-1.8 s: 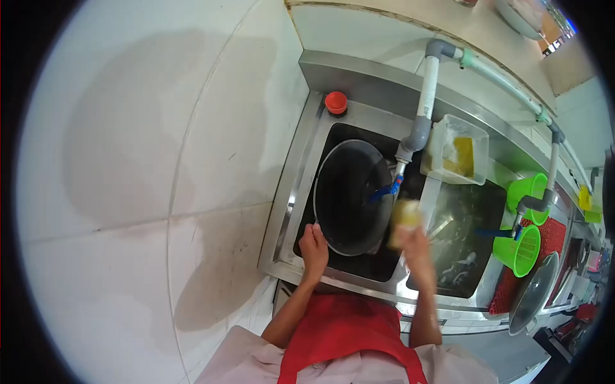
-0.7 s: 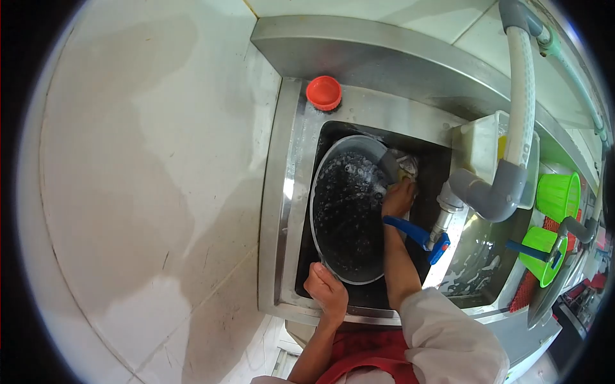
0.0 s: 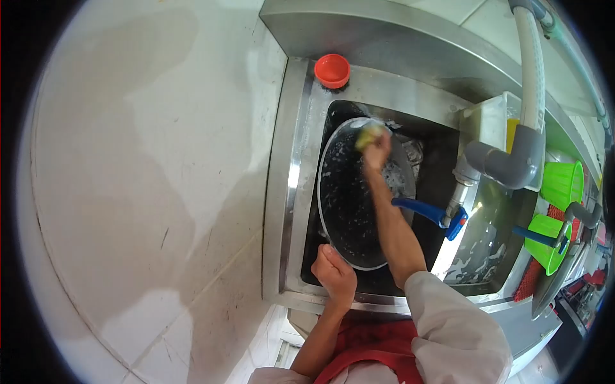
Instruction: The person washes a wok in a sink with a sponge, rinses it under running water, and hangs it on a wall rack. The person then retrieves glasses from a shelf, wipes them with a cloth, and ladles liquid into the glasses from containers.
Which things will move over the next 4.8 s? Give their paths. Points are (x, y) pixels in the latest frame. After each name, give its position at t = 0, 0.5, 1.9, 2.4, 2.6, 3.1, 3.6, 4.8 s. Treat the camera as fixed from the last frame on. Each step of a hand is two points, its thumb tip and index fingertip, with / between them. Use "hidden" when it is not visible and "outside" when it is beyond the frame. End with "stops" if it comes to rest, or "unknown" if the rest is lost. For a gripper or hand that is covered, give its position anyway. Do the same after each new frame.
large dark wok with scorched underside: (365, 194) (369, 197) (367, 193) (368, 191) (368, 192) (368, 192) (368, 196) (373, 229)
yellow sponge: (370, 136) (369, 157) (366, 246) (368, 154) (365, 206) (383, 134) hidden (427, 274)
left hand: (329, 246)/(335, 260) (326, 247)/(335, 262) (319, 260)/(328, 267) (320, 257)/(331, 269) (320, 260)/(331, 273) (321, 257)/(333, 271) (320, 259)/(332, 273) (330, 268)/(333, 268)
right hand: (379, 130)/(377, 131) (365, 169)/(366, 163) (364, 249)/(365, 239) (373, 155)/(371, 152) (363, 211)/(360, 205) (382, 138)/(385, 134) (393, 172)/(393, 167) (454, 235)/(474, 220)

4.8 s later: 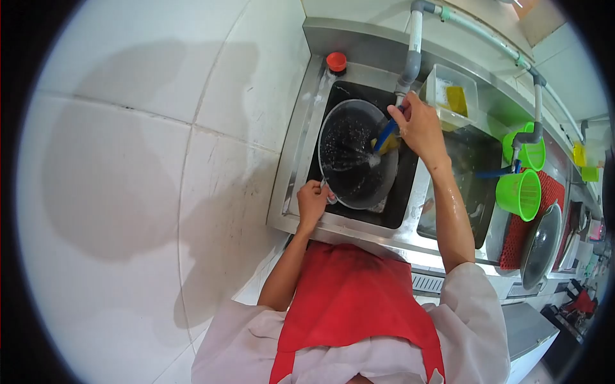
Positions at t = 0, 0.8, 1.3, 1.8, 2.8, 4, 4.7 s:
yellow sponge: (386, 144) (327, 172) (444, 109) (445, 84) stops
left hand: (326, 183)/(328, 187) (324, 182)/(326, 180) (320, 187)/(322, 190) (321, 192)/(320, 195) (324, 196)/(320, 197) stops
right hand: (392, 109)/(405, 107) (327, 172)/(326, 170) (449, 111)/(457, 90) (402, 109)/(406, 104) (366, 141)/(386, 145) (369, 156)/(374, 158) (326, 104)/(334, 93)

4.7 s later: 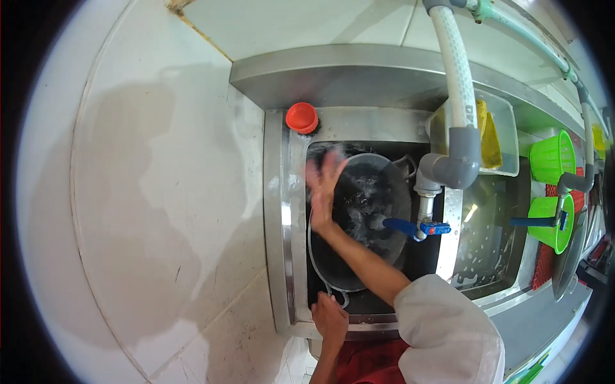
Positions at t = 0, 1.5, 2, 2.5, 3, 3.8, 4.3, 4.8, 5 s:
red round scrubber: (302, 118) (302, 118) (302, 118) (302, 118) (302, 118) (302, 118) (321, 120) (343, 124) (322, 125)
short blue faucet hose: (401, 226) (401, 226) (401, 226) (401, 226) (383, 223) (395, 196) (391, 197) (399, 203) (398, 204)
left hand: (333, 298)/(329, 299) (333, 295)/(330, 298) (334, 299)/(330, 301) (330, 297)/(333, 305) (331, 281)/(326, 278) (301, 206)/(289, 179) (331, 139)/(300, 112) (353, 139)/(325, 117) (340, 142)/(312, 119)
right hand: (304, 187)/(312, 163) (366, 204)/(371, 193) (379, 194)/(397, 179) (379, 237)/(388, 212) (358, 191)/(341, 187) (368, 173)/(367, 166) (374, 163)/(369, 147) (376, 188)/(377, 180) (377, 189)/(378, 182)

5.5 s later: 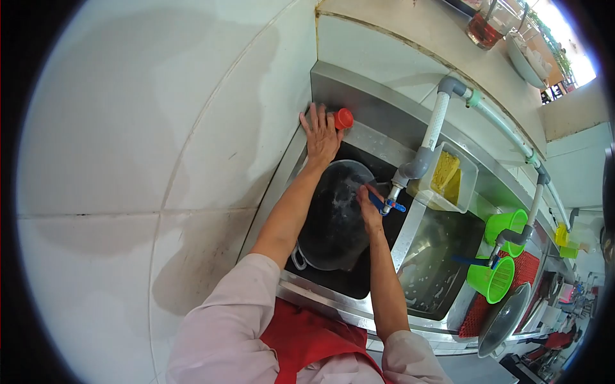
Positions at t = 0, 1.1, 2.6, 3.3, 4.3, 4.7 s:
large dark wok with scorched underside: (336, 215) (323, 218) (318, 303) (326, 298) (313, 288) (319, 287)
left hand: (342, 129)/(328, 114) (328, 262)/(333, 259) (267, 357)/(261, 366) (301, 356)/(316, 347) (286, 351)/(299, 336) (295, 345)/(310, 344)
right hand: (363, 186)/(362, 185) (332, 266)/(335, 263) (437, 256)/(436, 253) (366, 338)/(374, 321) (421, 265)/(413, 266) (357, 337)/(363, 316)

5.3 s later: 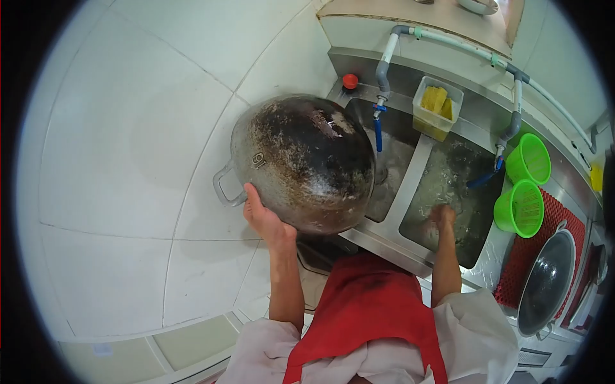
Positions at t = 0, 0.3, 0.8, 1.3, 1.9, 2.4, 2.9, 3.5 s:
large dark wok with scorched underside: (303, 164) (307, 160) (299, 185) (250, 151) (464, 113) (487, 118) (516, 132) (543, 176)
left hand: (244, 186)/(262, 174) (277, 180)/(295, 171) (226, 212)/(241, 193) (160, 213)/(175, 186) (325, 209)/(303, 202) (377, 186)/(369, 182) (338, 201)/(332, 198) (377, 180)/(373, 181)
right hand: (442, 203)/(437, 204) (359, 159)/(362, 138) (382, 167)/(367, 157) (369, 83)/(361, 75) (550, 195)/(542, 167) (543, 195)/(541, 176) (531, 216)/(528, 201) (556, 260)/(560, 246)

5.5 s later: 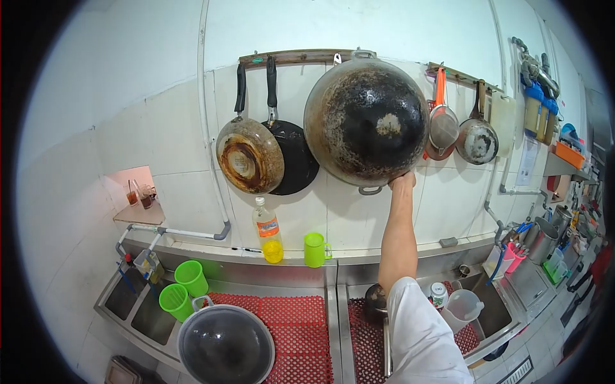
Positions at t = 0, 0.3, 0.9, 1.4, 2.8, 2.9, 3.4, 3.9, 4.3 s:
large dark wok with scorched underside: hidden (366, 122) (377, 116) (366, 122) hidden hidden hidden hidden hidden
smooth gray wok: (226, 347) (226, 347) (226, 347) (226, 347) (90, 303) (88, 299) (101, 281) (105, 267) (108, 256)

